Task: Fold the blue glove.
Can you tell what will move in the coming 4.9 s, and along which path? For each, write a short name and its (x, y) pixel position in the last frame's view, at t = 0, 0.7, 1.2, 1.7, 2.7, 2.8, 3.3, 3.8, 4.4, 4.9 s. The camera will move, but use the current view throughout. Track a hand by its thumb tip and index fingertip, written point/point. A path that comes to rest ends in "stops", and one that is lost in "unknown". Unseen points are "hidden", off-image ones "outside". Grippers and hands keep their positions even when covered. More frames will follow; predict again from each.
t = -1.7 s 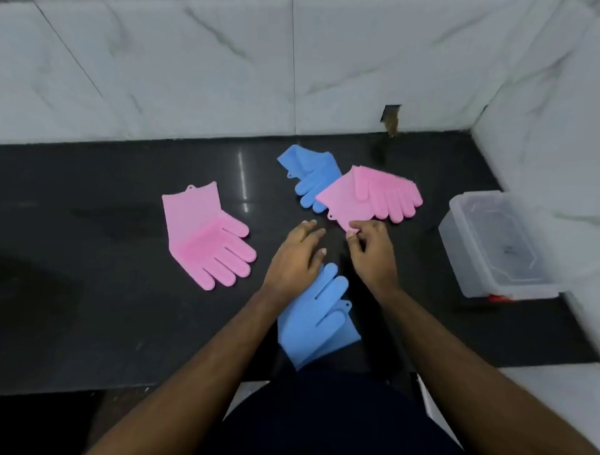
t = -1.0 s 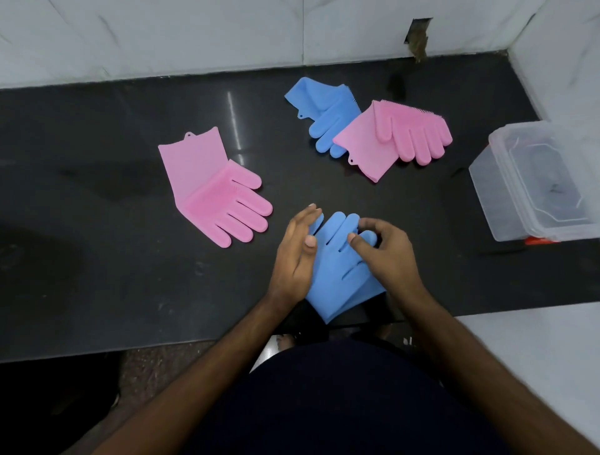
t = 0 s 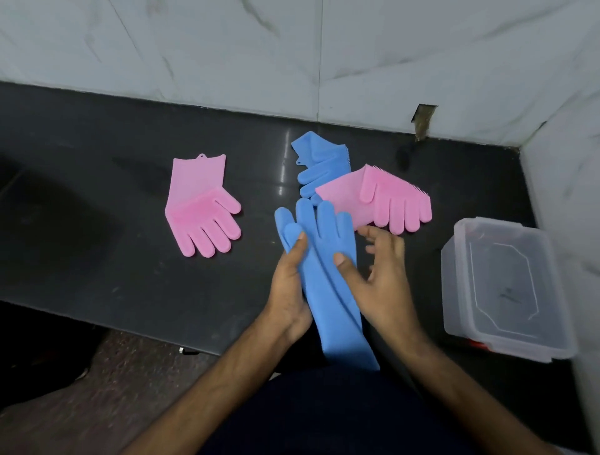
blue silicone glove: (328, 281) (313, 262) (307, 280) (296, 267) (309, 284) stops
blue silicone glove: (322, 164) (322, 164) (322, 164) (322, 164) (322, 164) (322, 164) (320, 156) (308, 136) (297, 135) (307, 150)
left hand: (310, 234)/(332, 237) (287, 232)/(287, 225) (268, 228)/(269, 225) (261, 220)/(245, 213) (293, 227)/(289, 207) (299, 219)/(288, 193) (303, 177)/(293, 169) (309, 151)/(304, 142) (309, 160)/(276, 119) (313, 160)/(290, 125)
right hand: (339, 257)/(357, 232) (326, 255)/(325, 251) (322, 247)/(320, 260) (310, 248)/(317, 224) (308, 233)/(313, 224) (312, 216)/(314, 213) (320, 183)/(314, 160) (320, 128)/(323, 122) (308, 94)/(312, 98) (331, 169)/(353, 125)

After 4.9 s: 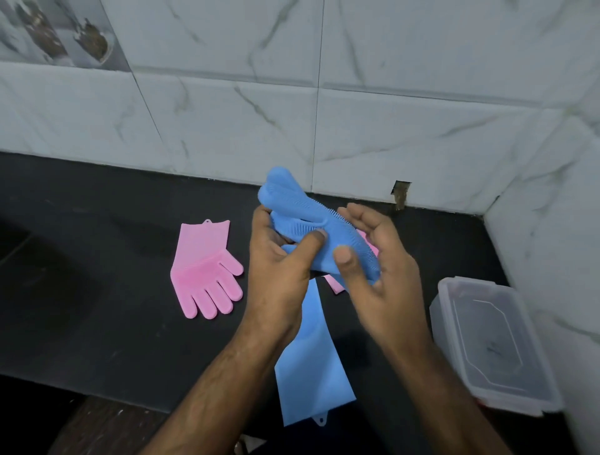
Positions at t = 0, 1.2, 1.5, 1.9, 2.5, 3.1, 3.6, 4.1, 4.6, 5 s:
blue silicone glove: (311, 352) (311, 352) (311, 352) (311, 352) (311, 352) (311, 352) (311, 352) (297, 335) stops
blue silicone glove: (314, 225) (313, 346) (302, 343) (297, 336) (302, 332) stops
left hand: (320, 234)/(301, 207) (301, 314)/(304, 291) (288, 318)/(282, 295) (281, 328)/(273, 296) (280, 318)/(281, 272) (274, 305)/(272, 298) (275, 316)/(272, 319) (282, 348)/(280, 363) (279, 353)/(272, 372) (284, 366)/(273, 384)
right hand: (338, 243)/(351, 209) (318, 302)/(319, 288) (308, 313)/(309, 292) (306, 308)/(305, 286) (310, 307)/(311, 291) (311, 304)/(317, 276) (319, 321)/(329, 298) (333, 348)/(335, 343) (337, 355)/(336, 350) (344, 361)/(341, 361)

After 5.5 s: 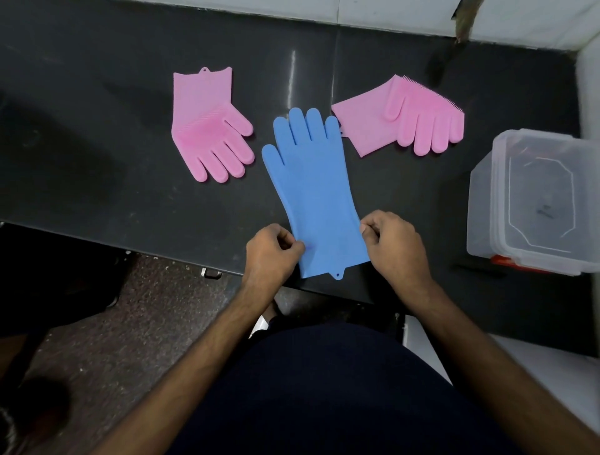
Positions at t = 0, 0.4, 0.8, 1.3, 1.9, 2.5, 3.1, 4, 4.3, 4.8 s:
blue silicone glove: (314, 199) (315, 199) (315, 199) (314, 203) (316, 195) (329, 222) (331, 232) (317, 207) (304, 205) (302, 206)
blue silicone glove: (317, 195) (317, 195) (316, 197) (316, 201) (318, 193) (332, 220) (334, 229) (320, 205) (306, 202) (304, 203)
left hand: (296, 244)/(293, 248) (294, 248)/(308, 223) (299, 256)/(316, 233) (321, 293)/(313, 236) (288, 251)/(305, 239) (320, 251)/(325, 237) (301, 248)/(310, 250) (304, 203)/(285, 245) (300, 203)/(290, 241) (283, 198)/(275, 216)
right hand: (368, 226)/(362, 229) (365, 228)/(368, 235) (358, 232)/(368, 225) (359, 233)/(361, 222) (347, 224)/(344, 204) (360, 253)/(351, 237) (374, 237)/(370, 231) (350, 187)/(362, 201) (319, 210)/(321, 183) (309, 214)/(308, 179)

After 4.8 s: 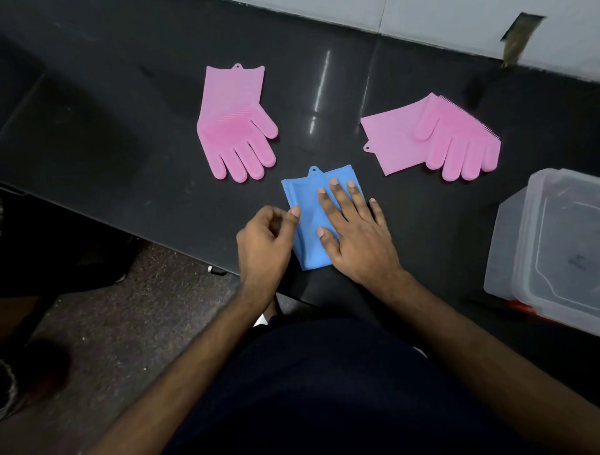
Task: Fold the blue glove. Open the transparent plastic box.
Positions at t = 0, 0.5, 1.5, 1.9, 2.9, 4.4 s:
blue silicone glove: (317, 220) (322, 219) (296, 201) stops
blue silicone glove: (320, 217) (325, 217) (298, 201) stops
transparent plastic box: (547, 251) (547, 251) (547, 251) (547, 251) (566, 258) (406, 212)
transparent plastic lid: (565, 251) (565, 251) (565, 251) (565, 251) (574, 257) (406, 206)
left hand: (300, 208)/(289, 225) (299, 212)/(291, 227) (332, 178)/(324, 153) (478, 205)/(478, 169) outside/(592, 169) (371, 190)/(348, 177)
right hand: (323, 227)/(327, 191) (344, 212)/(364, 175) (349, 185)/(382, 157) (489, 231)/(543, 212) (599, 315)/outside (501, 207)/(486, 204)

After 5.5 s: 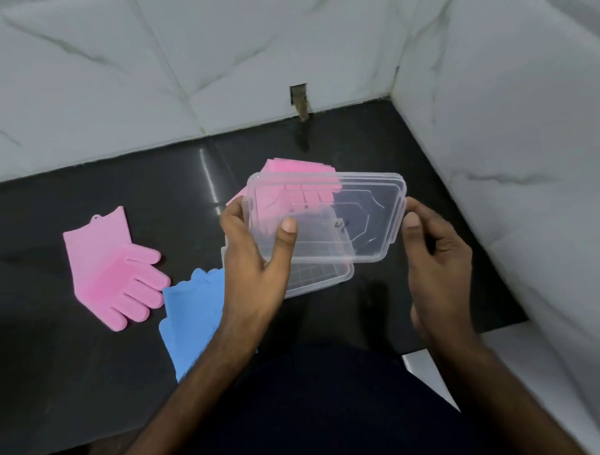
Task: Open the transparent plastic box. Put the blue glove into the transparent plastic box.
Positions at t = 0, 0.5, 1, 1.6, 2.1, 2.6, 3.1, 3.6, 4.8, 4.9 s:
blue silicone glove: (193, 319) (193, 319) (193, 319) (193, 319) (193, 319) (193, 319) (193, 319) (200, 321) (131, 331) (124, 325)
blue silicone glove: (196, 316) (196, 316) (196, 316) (196, 316) (196, 316) (196, 316) (196, 316) (203, 317) (134, 325) (126, 320)
transparent plastic lid: (325, 217) (411, 220) (448, 255) (441, 265) (438, 259) stops
left hand: (287, 218)/(255, 199) (343, 196)/(340, 165) (425, 233)/(413, 198) (429, 247)/(407, 210) (423, 229)/(401, 182) (303, 241)/(271, 202) (205, 296)/(163, 273) (184, 346)/(151, 338) (98, 339)/(102, 331) (87, 338)/(90, 327)
right hand: (411, 214)/(405, 198) (463, 261)/(470, 270) (452, 308)/(459, 314) (438, 309)/(449, 316) (443, 265)/(448, 268) (324, 261)/(325, 232) (228, 313)/(220, 288) (219, 365)/(204, 333) (178, 371)/(203, 297) (170, 349)/(184, 304)

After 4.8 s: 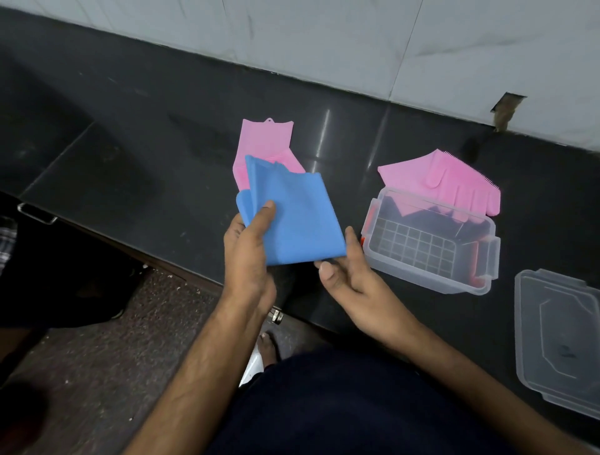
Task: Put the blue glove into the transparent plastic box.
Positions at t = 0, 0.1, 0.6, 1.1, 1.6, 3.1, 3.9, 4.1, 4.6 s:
blue silicone glove: (289, 216) (292, 208) (382, 188) (495, 168) (472, 205) (430, 245) (430, 247) (433, 252) (445, 237)
blue silicone glove: (292, 213) (295, 205) (382, 186) (493, 168) (473, 202) (429, 246) (429, 248) (433, 252) (446, 240)
left hand: (273, 206)/(275, 202) (273, 199)/(276, 194) (357, 212)/(359, 175) (464, 198)/(471, 179) (456, 143)/(461, 171) (443, 204)/(421, 174) (439, 206)/(423, 213) (436, 201)/(427, 214) (447, 199)/(414, 184)
right hand: (320, 266)/(346, 227) (332, 245)/(336, 222) (439, 178)/(432, 156) (592, 121)/(567, 109) (548, 167)/(536, 163) (474, 205)/(474, 207) (479, 205)/(476, 207) (476, 202)/(475, 208) (482, 184)/(482, 182)

